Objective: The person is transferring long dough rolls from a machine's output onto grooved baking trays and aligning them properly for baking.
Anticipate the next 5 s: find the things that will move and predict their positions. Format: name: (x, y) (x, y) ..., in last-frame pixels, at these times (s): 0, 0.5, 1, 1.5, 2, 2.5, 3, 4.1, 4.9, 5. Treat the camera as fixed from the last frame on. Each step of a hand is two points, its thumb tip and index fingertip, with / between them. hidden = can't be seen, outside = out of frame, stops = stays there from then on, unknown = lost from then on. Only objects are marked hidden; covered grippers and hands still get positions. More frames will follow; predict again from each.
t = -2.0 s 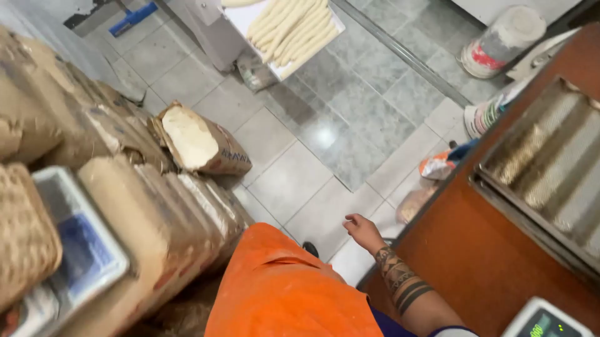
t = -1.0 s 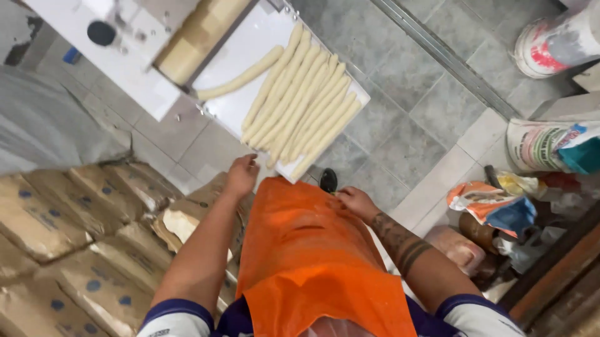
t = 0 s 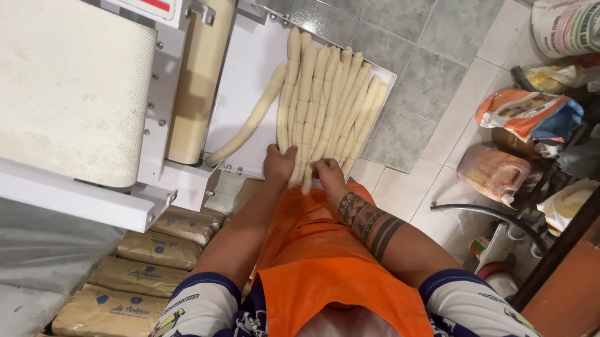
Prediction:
bundle of dough rolls: (312, 110) (313, 111) (315, 103) (442, 144) outside outside outside outside stops
left hand: (297, 146)/(283, 150) (306, 149)/(291, 147) (310, 137)/(297, 129) (462, 204)/(438, 136) outside outside outside outside outside outside
right hand: (311, 163)/(316, 163) (313, 157)/(307, 162) (311, 139)/(314, 132) (488, 185)/(492, 156) outside outside outside outside outside outside

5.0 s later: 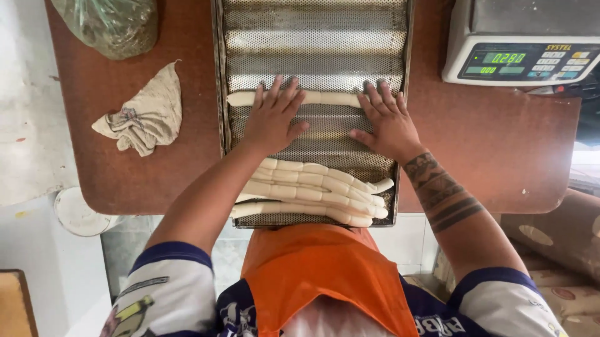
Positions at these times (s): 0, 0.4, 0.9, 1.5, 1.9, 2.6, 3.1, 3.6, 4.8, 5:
long dough roll: hidden (310, 169) (322, 182) (316, 84) (310, 56) stops
long dough roll: hidden hidden hidden hidden hidden hidden hidden (326, 188) (315, 137) (312, 138)
left hand: (309, 125)/(304, 94) (277, 175)/(270, 159) (296, 191)/(305, 179) (267, 92)/(267, 76) (255, 61)/(258, 49) (317, 82)/(317, 47) (291, 157)/(294, 144) (322, 211)/(315, 197) (254, 139)/(258, 132) (263, 154)/(259, 135)
right hand: (347, 135)/(358, 94) (343, 186)/(351, 175) (352, 203)/(355, 184) (371, 93)/(369, 76) (369, 61)/(360, 49) (307, 81)/(322, 42) (350, 132)/(353, 126) (343, 209)/(346, 187) (378, 139)/(371, 133) (362, 150)/(363, 134)

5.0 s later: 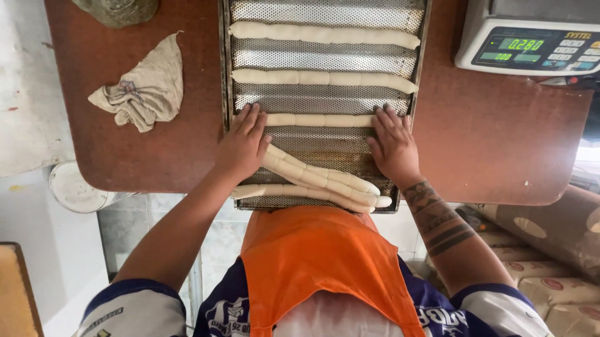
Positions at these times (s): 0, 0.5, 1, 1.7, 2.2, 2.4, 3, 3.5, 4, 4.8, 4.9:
long dough roll: hidden (315, 170) (336, 200) outside outside outside stops
long dough roll: hidden hidden hidden hidden hidden hidden (314, 174) (355, 171) outside outside outside
left hand: (270, 133)/(266, 114) (275, 173)/(272, 167) (326, 210)/(332, 200) outside unknown
right hand: (372, 134)/(373, 117) (348, 204)/(353, 187) (350, 205)/(356, 186) outside outside (387, 70)/(389, 72) (342, 200)/(358, 187) (365, 191)/(369, 175) outside outside outside

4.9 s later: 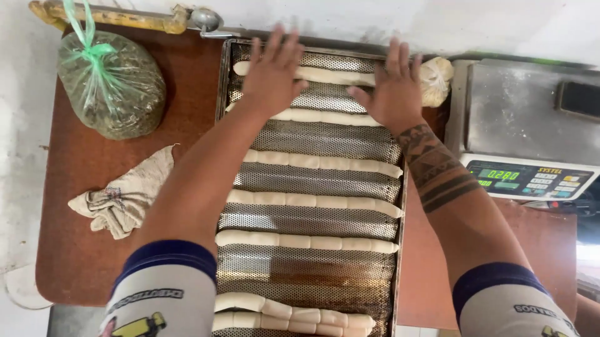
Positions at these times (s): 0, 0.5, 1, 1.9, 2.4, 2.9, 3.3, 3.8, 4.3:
long dough roll: (315, 162) (315, 162) (315, 162) (315, 162) (315, 162) (312, 159) (310, 175) stops
long dough roll: (292, 313) (292, 313) (292, 313) (292, 313) (292, 313) (292, 313) (288, 320) outside (307, 308)
left hand: (310, 87)/(302, 55) (315, 101)/(320, 88) (350, 127)/(359, 116) (342, 209)/(346, 197) (350, 196)/(356, 178) (345, 178)/(354, 161) (247, 312)/(246, 292) outside (249, 336)/(265, 304)
right hand: (346, 92)/(368, 68) (410, 108)/(412, 99) (396, 129)/(399, 117) (388, 218)/(394, 201) (399, 200)/(402, 181) (400, 181)/(404, 167) (340, 318)/(345, 310) outside/(325, 317) outside/(351, 313)

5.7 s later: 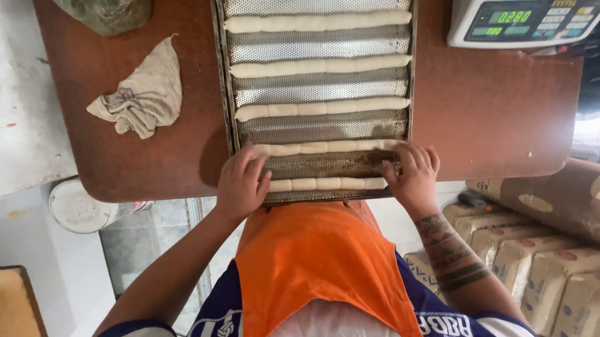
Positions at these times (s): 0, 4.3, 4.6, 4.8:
left hand: (274, 177)/(269, 160) (385, 235)/(369, 234) unknown
right hand: (379, 165)/(389, 151) outside (514, 157)/(509, 137) (496, 194)/(485, 178)

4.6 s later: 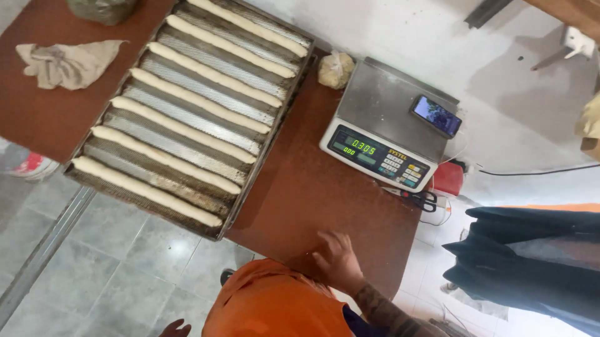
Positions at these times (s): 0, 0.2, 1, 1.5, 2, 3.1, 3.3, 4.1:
right hand: (318, 254)/(321, 233) (291, 284)/(292, 264) (190, 286)/(190, 271) (189, 301)/(194, 286) (234, 226)/(234, 233) (234, 82)/(239, 71) (245, 52)/(246, 44) (215, 48)/(243, 40)

